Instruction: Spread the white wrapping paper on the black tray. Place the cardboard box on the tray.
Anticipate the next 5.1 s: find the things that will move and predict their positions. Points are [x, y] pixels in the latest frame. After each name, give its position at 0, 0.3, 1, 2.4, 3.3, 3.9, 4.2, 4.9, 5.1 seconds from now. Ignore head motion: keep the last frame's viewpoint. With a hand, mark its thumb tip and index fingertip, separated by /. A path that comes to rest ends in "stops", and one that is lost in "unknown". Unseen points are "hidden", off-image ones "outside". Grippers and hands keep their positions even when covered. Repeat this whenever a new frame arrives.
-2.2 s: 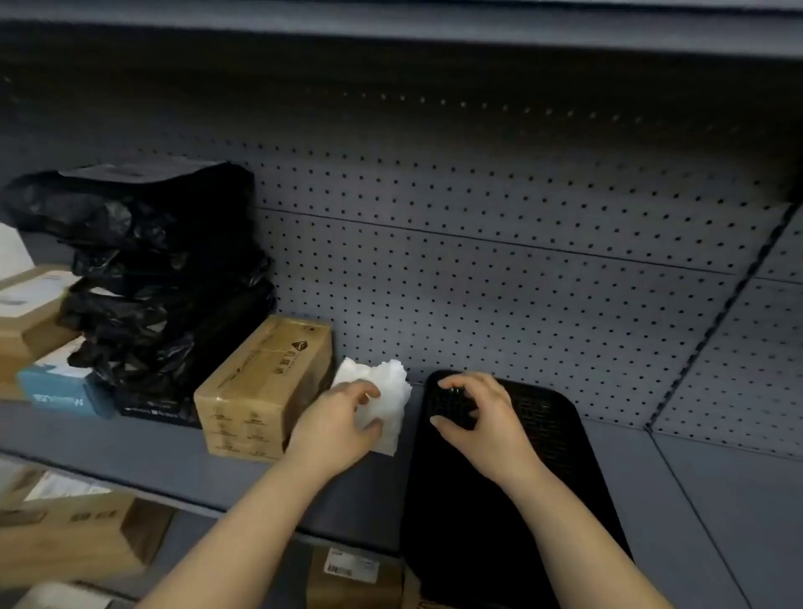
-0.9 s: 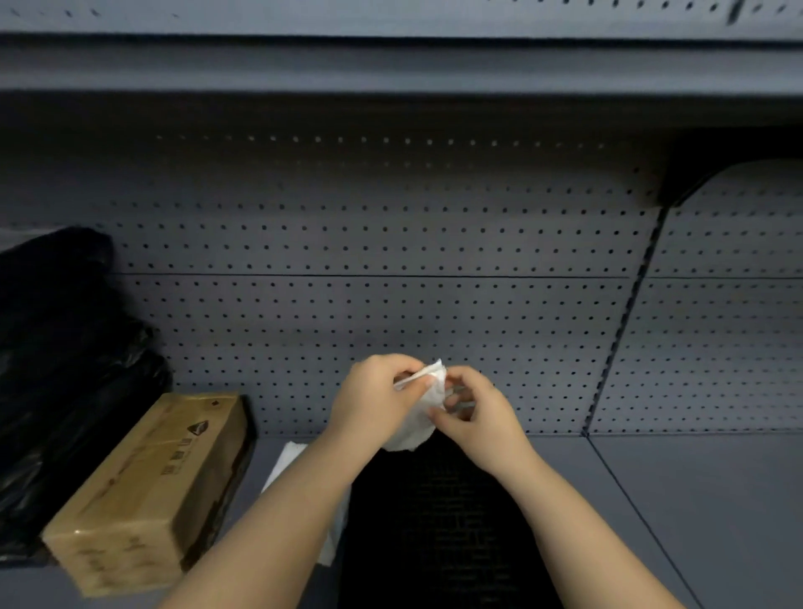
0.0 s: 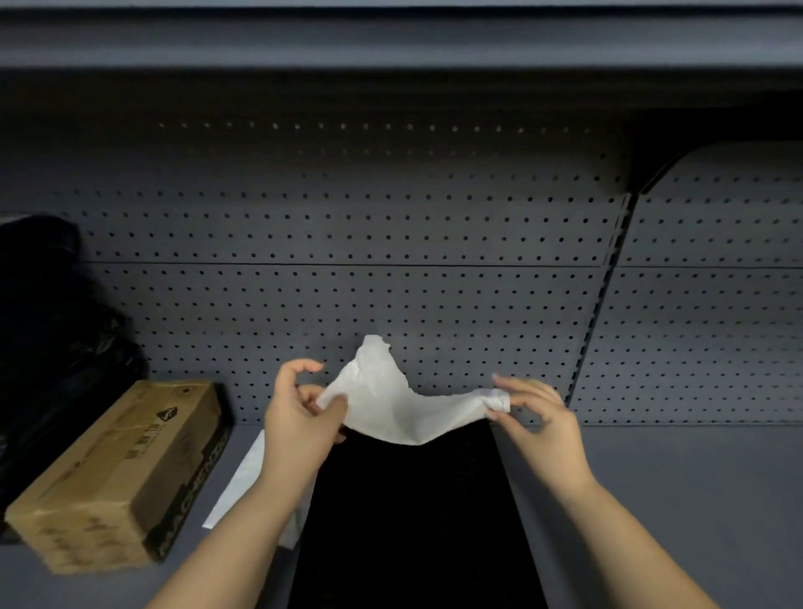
white wrapping paper: [399, 408] [413, 443] [411, 456] [409, 481] [410, 515] stops
taped cardboard box with black logo: [125, 472] [125, 472] [125, 472] [125, 472] [125, 472] [125, 472] [120, 475] [144, 460] [130, 428]
left hand: [339, 397]/[324, 373] [336, 467]/[342, 446] [351, 409]/[320, 418] [312, 526]/[304, 515] [273, 516]/[301, 480] [93, 470]/[102, 440] [121, 471]/[140, 428] [136, 453]/[139, 406] [103, 469]/[114, 402]
right hand: [492, 413]/[489, 407] [503, 461]/[488, 447] [461, 417]/[491, 427] [529, 548]/[533, 548] [496, 516]/[478, 487] [215, 467]/[210, 432] [136, 486]/[143, 452] [131, 470]/[162, 416] [120, 482]/[146, 411]

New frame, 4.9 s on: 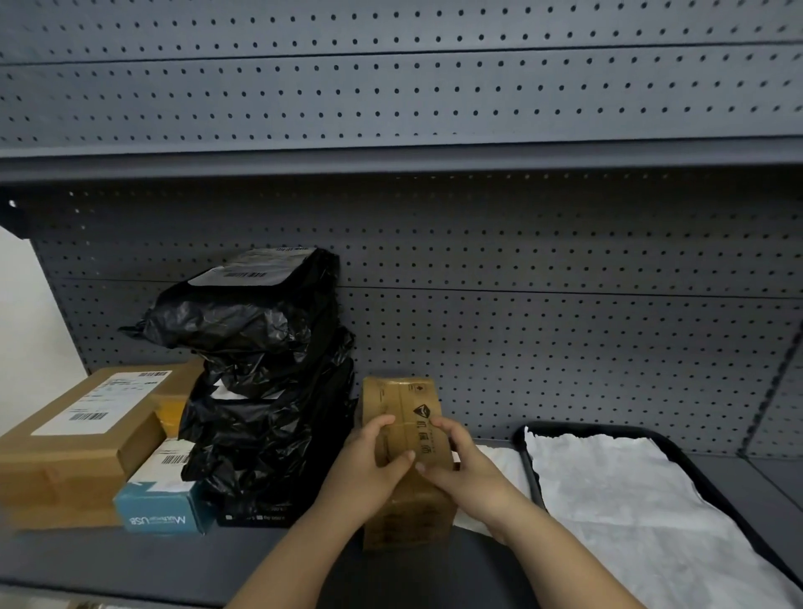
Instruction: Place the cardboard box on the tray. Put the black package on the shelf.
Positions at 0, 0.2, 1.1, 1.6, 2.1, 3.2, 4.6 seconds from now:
taped cardboard box with black logo: [405, 458] [422, 427] [477, 444] [499, 449] [528, 446] [672, 494] [646, 475]
left hand: [411, 450]/[395, 410] [434, 457]/[420, 402] [493, 509]/[463, 434] [514, 520]/[486, 445] [548, 530]/[520, 456] [720, 475]/[674, 432] [422, 377]/[405, 325]
right hand: [417, 464]/[425, 420] [430, 472]/[443, 412] [485, 519]/[509, 439] [508, 537]/[535, 458] [548, 542]/[576, 470] [703, 478]/[701, 440] [501, 394]/[518, 334]

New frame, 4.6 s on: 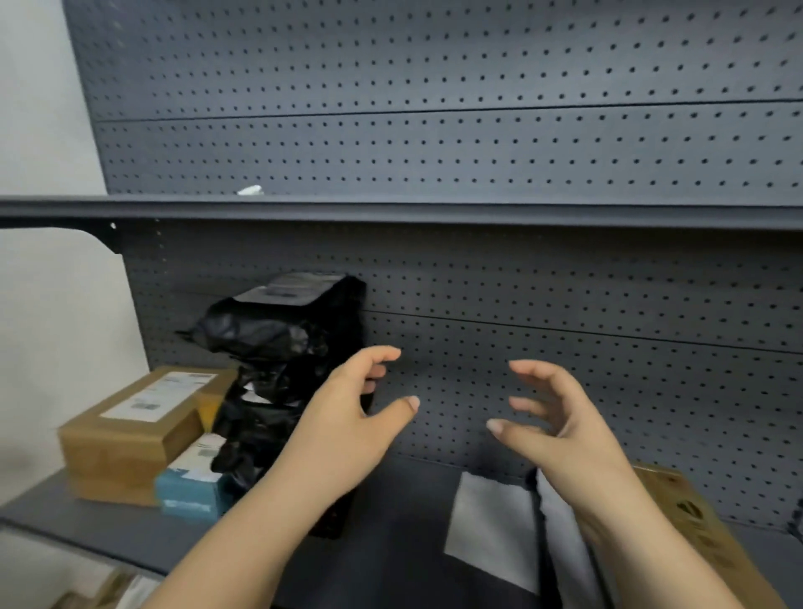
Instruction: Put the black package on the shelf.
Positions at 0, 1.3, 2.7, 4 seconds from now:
black plastic package with white label: [279, 315] [342, 294] outside outside
left hand: [415, 397]/[405, 348] [270, 291]/[274, 257] outside outside
right hand: [489, 421]/[509, 365] [278, 289]/[297, 259] outside outside

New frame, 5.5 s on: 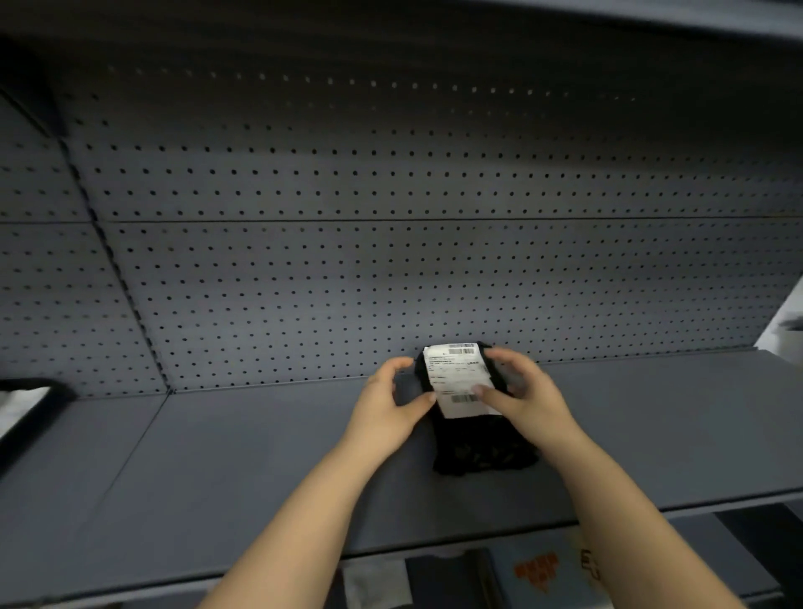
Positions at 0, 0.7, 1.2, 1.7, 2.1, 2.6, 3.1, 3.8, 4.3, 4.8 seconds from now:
black plastic package with white label: [470, 406] [472, 423] stops
left hand: [433, 393]/[413, 360] outside outside outside outside outside outside outside outside outside
right hand: [473, 391]/[481, 356] [56, 432]/[65, 367] outside outside outside outside outside outside outside outside

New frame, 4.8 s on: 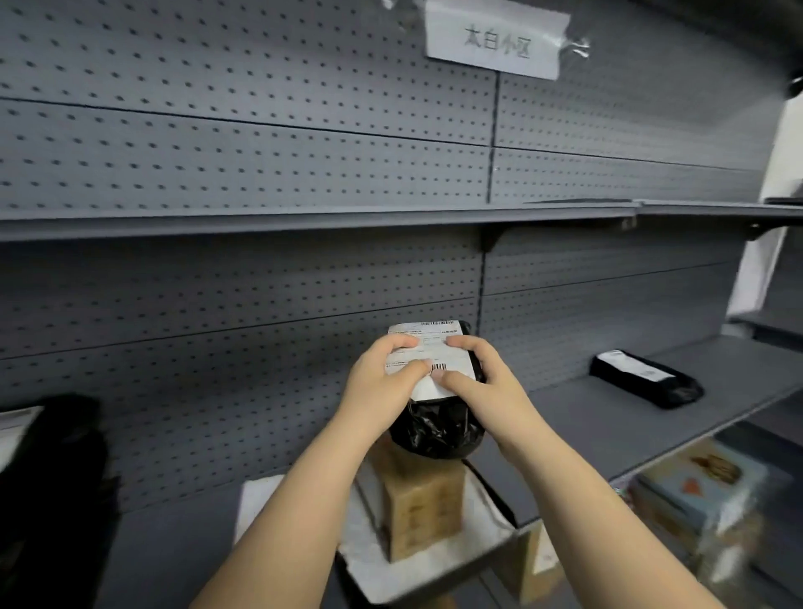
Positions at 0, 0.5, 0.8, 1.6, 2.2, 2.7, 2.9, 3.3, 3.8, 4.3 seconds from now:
small black plastic package with white label: [434, 389] [618, 409] [660, 413] [677, 347] [685, 326] [657, 343] stops
left hand: [428, 358]/[423, 338] [614, 380]/[608, 364] [654, 389]/[649, 373] [675, 334]/[672, 325] [680, 316]/[674, 308] [654, 334]/[649, 327] [650, 341]/[642, 333] [653, 337]/[640, 323] [640, 321]/[628, 306] [587, 342]/[577, 322]
right hand: [434, 372]/[442, 339] [628, 389]/[632, 363] [670, 393]/[672, 370] [685, 337]/[686, 322] [694, 316]/[682, 305] [660, 336]/[654, 324] [657, 342]/[649, 329] [662, 331]/[654, 315] [652, 320]/[644, 300] [609, 333]/[602, 308]

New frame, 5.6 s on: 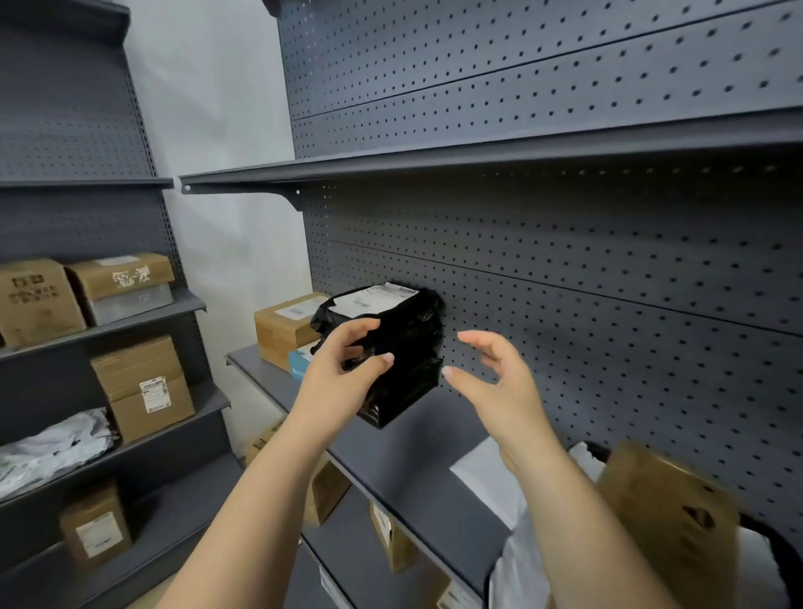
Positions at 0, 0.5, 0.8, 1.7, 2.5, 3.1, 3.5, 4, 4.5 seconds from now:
wide black plastic package with white label: [376, 313] [376, 313] [376, 313] [381, 311] [378, 310] [406, 311] [450, 333] [567, 418] outside
left hand: [389, 352]/[382, 319] [365, 311]/[360, 288] [354, 292]/[350, 271] [362, 302]/[367, 282] [359, 293]/[369, 275] [386, 287]/[395, 266] [430, 311]/[439, 283] [550, 391]/[559, 348] outside
right hand: [445, 366]/[456, 334] [419, 327]/[429, 304] [401, 319]/[411, 296] [361, 303]/[383, 288] [351, 293]/[376, 280] [384, 290]/[404, 273] [430, 309]/[449, 291] [548, 393]/[579, 364] outside

